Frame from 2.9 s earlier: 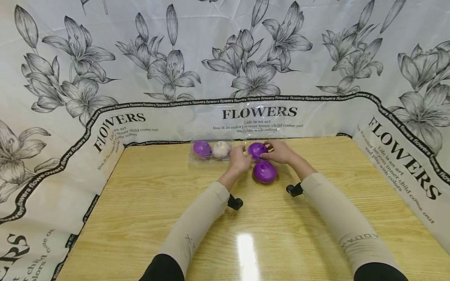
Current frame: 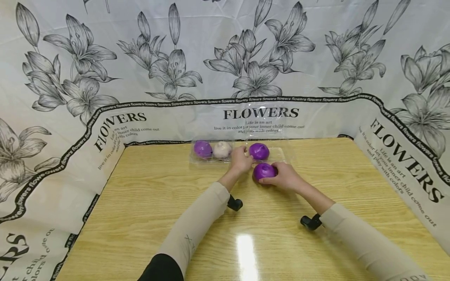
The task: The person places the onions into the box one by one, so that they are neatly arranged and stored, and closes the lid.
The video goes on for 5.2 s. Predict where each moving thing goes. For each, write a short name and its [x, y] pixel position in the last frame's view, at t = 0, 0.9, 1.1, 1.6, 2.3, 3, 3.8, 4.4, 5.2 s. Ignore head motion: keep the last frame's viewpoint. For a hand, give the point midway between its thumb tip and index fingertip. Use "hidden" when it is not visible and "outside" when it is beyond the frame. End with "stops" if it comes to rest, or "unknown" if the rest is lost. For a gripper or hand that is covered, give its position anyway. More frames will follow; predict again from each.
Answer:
large purple onion: [264, 173] [277, 155] [277, 151] stops
right hand: [271, 175] [283, 158] [283, 154] [283, 149] [285, 150] [284, 151] [291, 116] [292, 111] [298, 112]

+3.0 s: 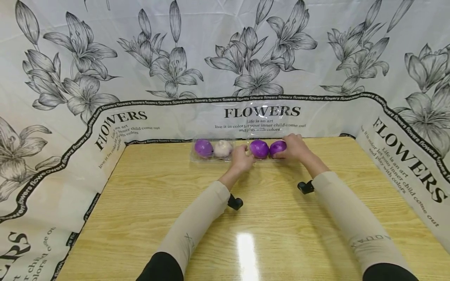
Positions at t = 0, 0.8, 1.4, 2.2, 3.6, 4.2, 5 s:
right hand: [285, 150] [293, 114] [294, 110] [300, 111] [302, 148] [300, 153] [299, 153]

